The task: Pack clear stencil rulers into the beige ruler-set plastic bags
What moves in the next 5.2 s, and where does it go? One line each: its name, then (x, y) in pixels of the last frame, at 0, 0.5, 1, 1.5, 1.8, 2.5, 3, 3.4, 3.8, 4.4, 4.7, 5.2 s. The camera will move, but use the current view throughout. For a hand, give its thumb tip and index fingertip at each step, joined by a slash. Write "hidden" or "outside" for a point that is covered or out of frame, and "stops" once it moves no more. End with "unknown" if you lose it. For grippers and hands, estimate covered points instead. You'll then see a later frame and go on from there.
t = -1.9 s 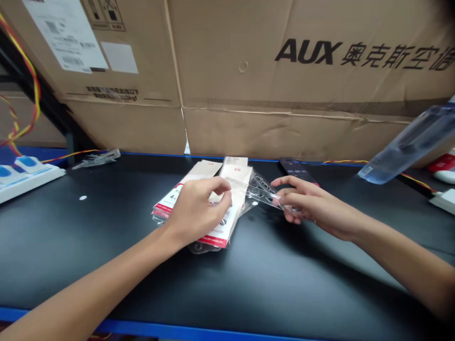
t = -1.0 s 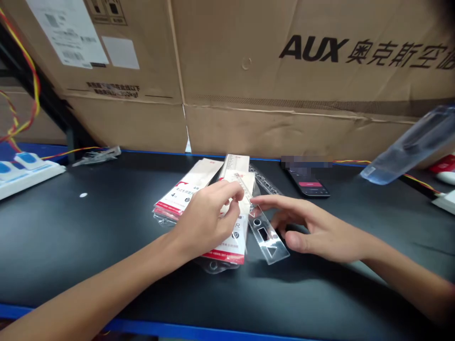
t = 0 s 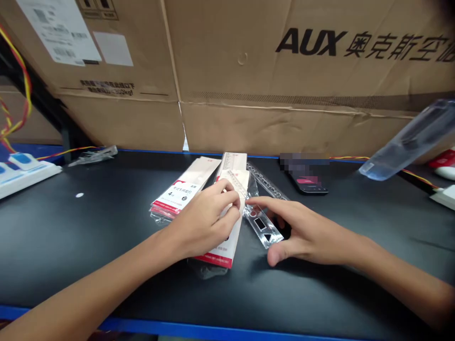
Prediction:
beige ruler-set plastic bag: (223, 220) (225, 220) (225, 222) (227, 225) (228, 228) (229, 225) (230, 229) (231, 228) (259, 233) (244, 205) (239, 213) (252, 230)
clear stencil ruler: (252, 208) (248, 216) (244, 224) (242, 226) (244, 231) hidden hidden hidden (240, 212) (230, 192) (226, 195) (240, 208)
left hand: (232, 206)/(238, 217) (238, 217)/(237, 219) (237, 218)/(237, 220) (238, 220)/(243, 224) (240, 223)/(246, 228) (239, 213)/(246, 201) (240, 222)/(246, 220) (243, 213)/(246, 216) (239, 196)/(237, 184) (237, 197)/(242, 186) (233, 204)/(243, 191) (251, 221)/(264, 205)
right hand: (266, 262)/(248, 203) (268, 280)/(250, 219) (263, 288)/(248, 228) (249, 292)/(247, 239) (249, 256)/(254, 236) (256, 243)/(239, 231) (254, 237)/(230, 213) (260, 237)/(239, 211) (275, 204)/(274, 203) (282, 185)/(285, 169) (284, 192)/(278, 193) (269, 209)/(273, 195)

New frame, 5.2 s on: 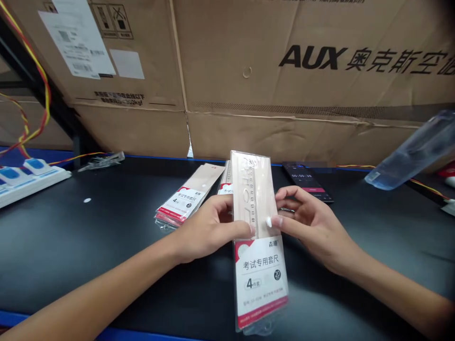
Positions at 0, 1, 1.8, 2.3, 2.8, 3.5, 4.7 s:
beige ruler-set plastic bag: (257, 241) (260, 243) (272, 225) (245, 187) (237, 187) stops
clear stencil ruler: (246, 218) (248, 221) (260, 210) hidden hidden hidden hidden
beige ruler-set plastic bag: (190, 193) (190, 193) (190, 193) (190, 193) (190, 193) (189, 193) (239, 223)
clear stencil ruler: (276, 198) (276, 198) (276, 198) (276, 198) (274, 194) (279, 198) (277, 189)
left hand: (257, 232)/(270, 216) (260, 239)/(274, 223) (267, 228)/(265, 213) (242, 205)/(233, 185) (233, 197)/(226, 187) (240, 216)/(232, 201) (255, 221)/(252, 216)
right hand: (275, 220)/(279, 205) (276, 225)/(282, 215) (282, 202)/(293, 193) (270, 213)/(274, 213) (280, 210)/(275, 205) (293, 199)/(286, 198) (292, 201)/(280, 176)

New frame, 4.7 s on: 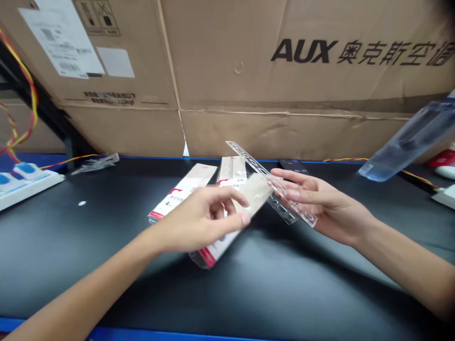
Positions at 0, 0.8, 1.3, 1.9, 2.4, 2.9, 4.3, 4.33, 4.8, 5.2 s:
beige ruler-set plastic bag: (233, 218) (239, 235) (243, 230) (238, 251) (234, 257) (235, 254) (240, 242) (240, 242) (243, 241) (239, 237)
clear stencil ruler: (272, 184) (280, 201) (279, 206) (276, 214) (275, 222) (273, 228) (264, 237) (264, 237) (262, 230) (259, 227)
left hand: (250, 217)/(248, 211) (255, 257)/(249, 250) (254, 248)/(262, 222) (257, 243)/(266, 246) (250, 243)/(251, 247) (244, 231)/(243, 236) (247, 214)/(247, 218) (247, 214)/(247, 218) (247, 213)/(247, 218) (244, 211)/(243, 217)
right hand: (286, 195)/(275, 171) (270, 213)/(274, 211) (271, 219)/(275, 218) (273, 232)/(276, 230) (272, 239)/(277, 234) (272, 241)/(276, 240) (264, 235)/(264, 222) (265, 234)/(264, 222) (271, 247)/(254, 223) (275, 245)/(256, 227)

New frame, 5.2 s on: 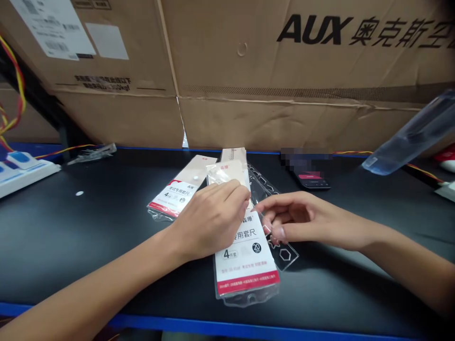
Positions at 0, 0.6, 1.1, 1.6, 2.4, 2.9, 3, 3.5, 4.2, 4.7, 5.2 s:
beige ruler-set plastic bag: (239, 228) (228, 223) (225, 224) (226, 224) (226, 223) (228, 227) (228, 227) (230, 228) (235, 208) (249, 198) (251, 204)
clear stencil ruler: (259, 218) (250, 225) (243, 221) (241, 222) (240, 221) (235, 217) (234, 214) (229, 208) (244, 190) (254, 178) (260, 179)
left hand: (244, 203)/(243, 208) (243, 206)/(243, 210) (243, 212)/(251, 215) (239, 217)/(251, 220) (240, 216)/(250, 219) (221, 201)/(239, 198) (212, 195)/(232, 187) (208, 216)/(212, 200) (236, 202)/(233, 187) (240, 188)/(239, 175) (238, 190)/(236, 175)
right hand: (275, 236)/(256, 218) (275, 256)/(245, 211) (266, 258)/(242, 212) (268, 269)/(242, 212) (265, 267)/(240, 214) (260, 260)/(247, 234) (261, 260)/(256, 245) (262, 254)/(256, 253) (260, 226)/(261, 227) (276, 191)/(288, 188) (279, 193)/(298, 187)

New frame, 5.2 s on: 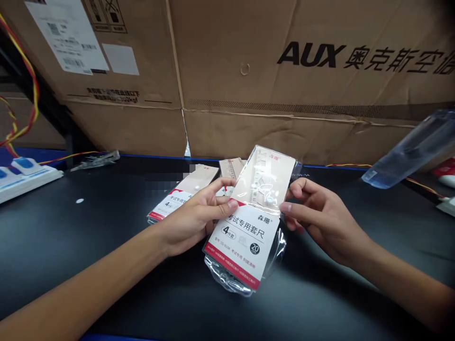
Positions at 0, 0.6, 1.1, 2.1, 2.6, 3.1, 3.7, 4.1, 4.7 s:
beige ruler-set plastic bag: (253, 217) (258, 214) (273, 219) (250, 199) (255, 211) (259, 216) (243, 183) (238, 187) (230, 181)
clear stencil ruler: (262, 191) (263, 191) (265, 199) (242, 184) (248, 193) (249, 196) (237, 170) hidden hidden
clear stencil ruler: (271, 201) (271, 201) (271, 201) (271, 201) (271, 201) (271, 201) (271, 201) (271, 201) (282, 222)
left hand: (241, 203)/(239, 187) (249, 208)/(247, 187) (262, 230)/(266, 197) (253, 215)/(246, 176) (259, 228)/(246, 182) (263, 227)/(257, 187) (256, 226)/(250, 200) (244, 217)/(226, 180) (238, 211)/(239, 213)
right hand: (282, 207)/(300, 201) (275, 214)/(284, 197) (273, 225)/(303, 195) (287, 194)/(292, 192) (280, 209)/(274, 193) (275, 202)/(276, 197) (271, 204)/(261, 190) (270, 205)/(265, 189) (277, 214)/(268, 206)

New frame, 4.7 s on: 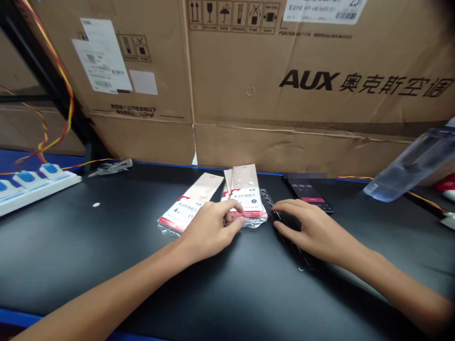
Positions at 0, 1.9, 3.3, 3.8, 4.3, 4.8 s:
beige ruler-set plastic bag: (191, 202) (218, 260) (203, 218) (193, 221) (198, 222) (198, 221)
clear stencil ruler: (285, 230) hidden (261, 311) outside outside outside
left hand: (244, 219)/(244, 221) (228, 239)/(232, 243) (224, 229)/(224, 225) (218, 221)/(228, 205) (221, 210)/(222, 202) (219, 216)/(220, 220)

